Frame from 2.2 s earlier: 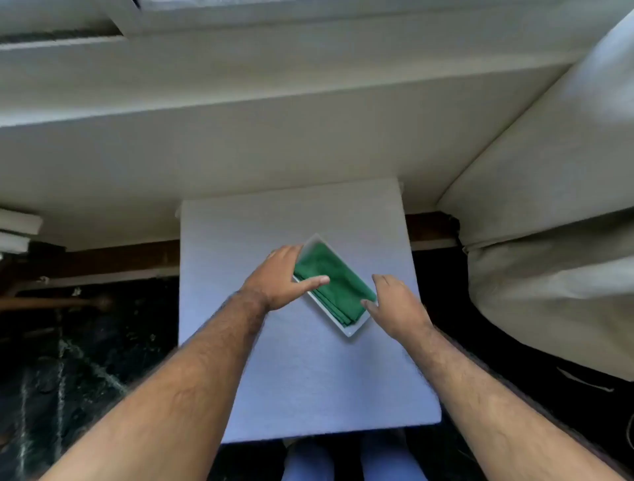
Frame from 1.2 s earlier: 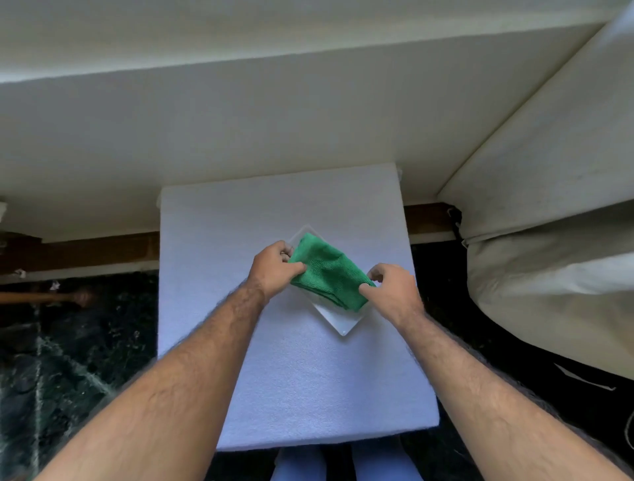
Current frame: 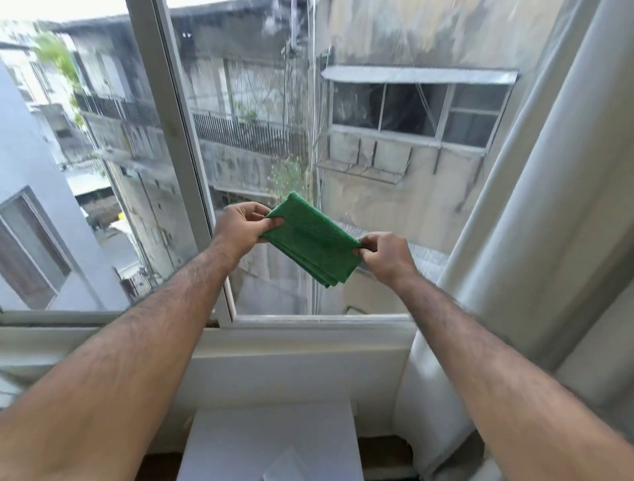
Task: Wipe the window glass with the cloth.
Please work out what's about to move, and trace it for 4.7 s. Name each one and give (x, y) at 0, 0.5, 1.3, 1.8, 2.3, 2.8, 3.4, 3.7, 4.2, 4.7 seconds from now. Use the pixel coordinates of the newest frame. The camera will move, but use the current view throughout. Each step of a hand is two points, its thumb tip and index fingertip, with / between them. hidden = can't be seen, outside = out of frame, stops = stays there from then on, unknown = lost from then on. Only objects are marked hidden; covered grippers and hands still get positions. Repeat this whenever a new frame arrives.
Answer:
folded green cloth: (313, 240) (295, 86) (258, 40) (259, 39) outside (285, 68) (368, 96) (284, 96) outside (284, 39)
left hand: (282, 223)/(276, 218) (251, 38)/(248, 26) outside (288, 51)/(262, 11) outside (317, 79)/(285, 42) (392, 133)/(384, 86) (315, 116)/(289, 76) (445, 16)/outside (331, 36)/(282, 16)
right hand: (360, 251)/(356, 244) (346, 121)/(351, 116) (449, 15)/outside (446, 26)/outside stops

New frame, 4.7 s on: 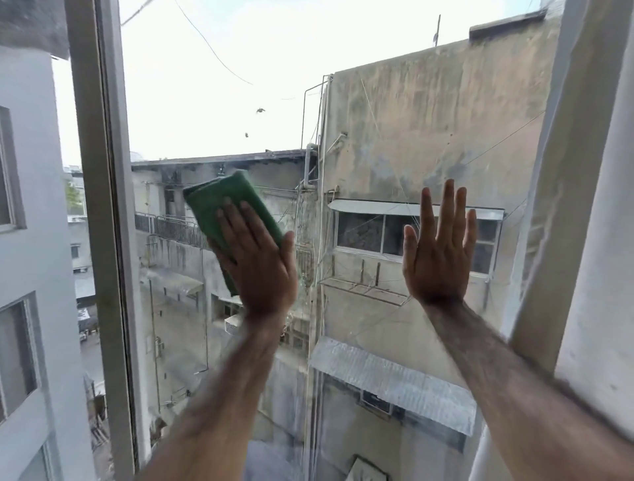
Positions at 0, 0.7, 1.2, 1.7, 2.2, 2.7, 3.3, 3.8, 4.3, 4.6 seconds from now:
folded green cloth: (236, 228) (194, 192) (323, 267) (343, 179) (177, 227) (320, 267) (280, 133) (297, 247) (298, 252) (299, 256)
left hand: (287, 226)/(240, 205) (234, 191)/(193, 168) (347, 308)/(348, 262) (384, 200)/(363, 159) (216, 230)/(180, 198) (348, 299)/(340, 256) (324, 135)/(285, 103) (330, 255)/(309, 217) (289, 194)/(289, 178) (292, 204)/(295, 190)
right hand: (414, 221)/(438, 184) (415, 224)/(438, 187) (415, 223)/(438, 185) (415, 223)/(439, 185) (414, 224)/(438, 186) (416, 222)/(439, 184) (416, 222)/(438, 185) (415, 222)/(439, 186) (416, 222)/(438, 187) (389, 234)/(424, 200)

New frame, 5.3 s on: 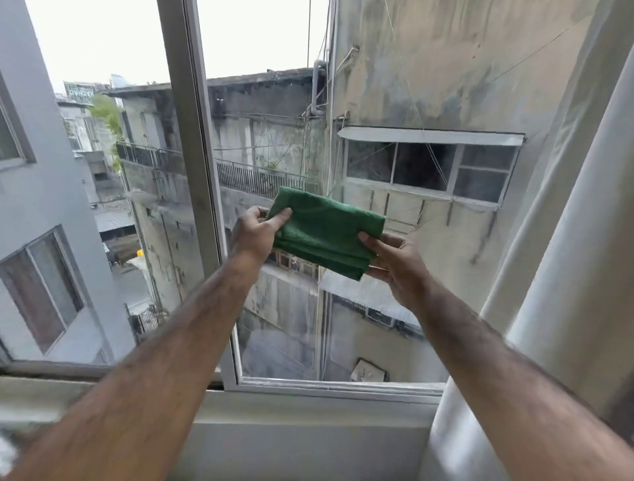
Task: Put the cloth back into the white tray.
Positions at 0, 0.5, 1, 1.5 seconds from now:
folded green cloth: (325, 232) (304, 399) outside outside
left hand: (289, 207)/(280, 218) (276, 386)/(270, 385) outside outside
right hand: (359, 238)/(357, 238) (334, 405)/(332, 405) outside outside

